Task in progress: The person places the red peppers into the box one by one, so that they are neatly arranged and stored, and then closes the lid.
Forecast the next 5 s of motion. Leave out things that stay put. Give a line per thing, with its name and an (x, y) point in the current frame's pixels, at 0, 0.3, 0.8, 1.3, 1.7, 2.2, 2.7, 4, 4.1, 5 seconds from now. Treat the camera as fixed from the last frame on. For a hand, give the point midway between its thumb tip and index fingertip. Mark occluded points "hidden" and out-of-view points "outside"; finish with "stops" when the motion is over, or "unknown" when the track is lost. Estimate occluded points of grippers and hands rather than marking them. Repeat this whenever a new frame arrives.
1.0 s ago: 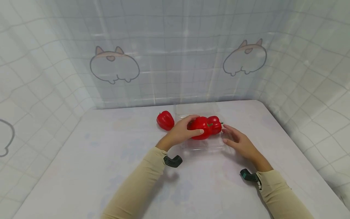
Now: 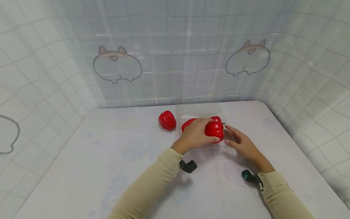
left hand: (211, 131) (212, 134) (214, 135) (212, 136) (213, 137) (213, 137) (213, 137) (213, 138) (212, 137) (174, 118)

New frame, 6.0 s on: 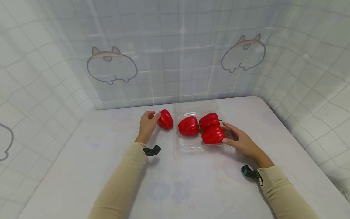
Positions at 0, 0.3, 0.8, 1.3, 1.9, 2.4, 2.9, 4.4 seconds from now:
left hand: (151, 113) (156, 114) (157, 116) (160, 118) (155, 118) (160, 121) stops

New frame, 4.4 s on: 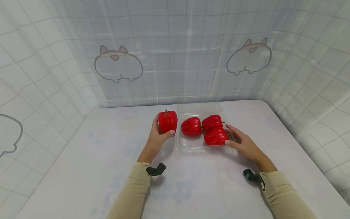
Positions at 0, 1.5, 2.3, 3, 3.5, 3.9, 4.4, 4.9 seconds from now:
red bell pepper: (168, 122) (174, 125) (178, 126) (180, 127) (180, 127) (182, 126) (188, 129) (190, 132)
left hand: (163, 122) (165, 121) (172, 124) (174, 124) (173, 122) (174, 122) (182, 127) (186, 129)

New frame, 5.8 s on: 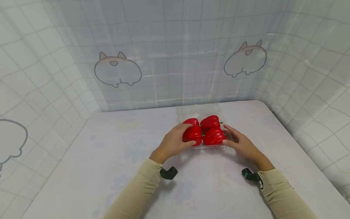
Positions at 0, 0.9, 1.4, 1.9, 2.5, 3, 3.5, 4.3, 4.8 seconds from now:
left hand: (189, 135) (190, 137) (190, 138) (191, 139) (190, 137) (178, 120) (171, 115) (174, 112) (174, 112)

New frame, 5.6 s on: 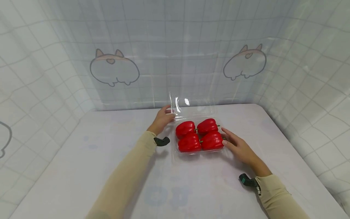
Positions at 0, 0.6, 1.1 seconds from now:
left hand: (168, 110) (170, 101) (170, 99)

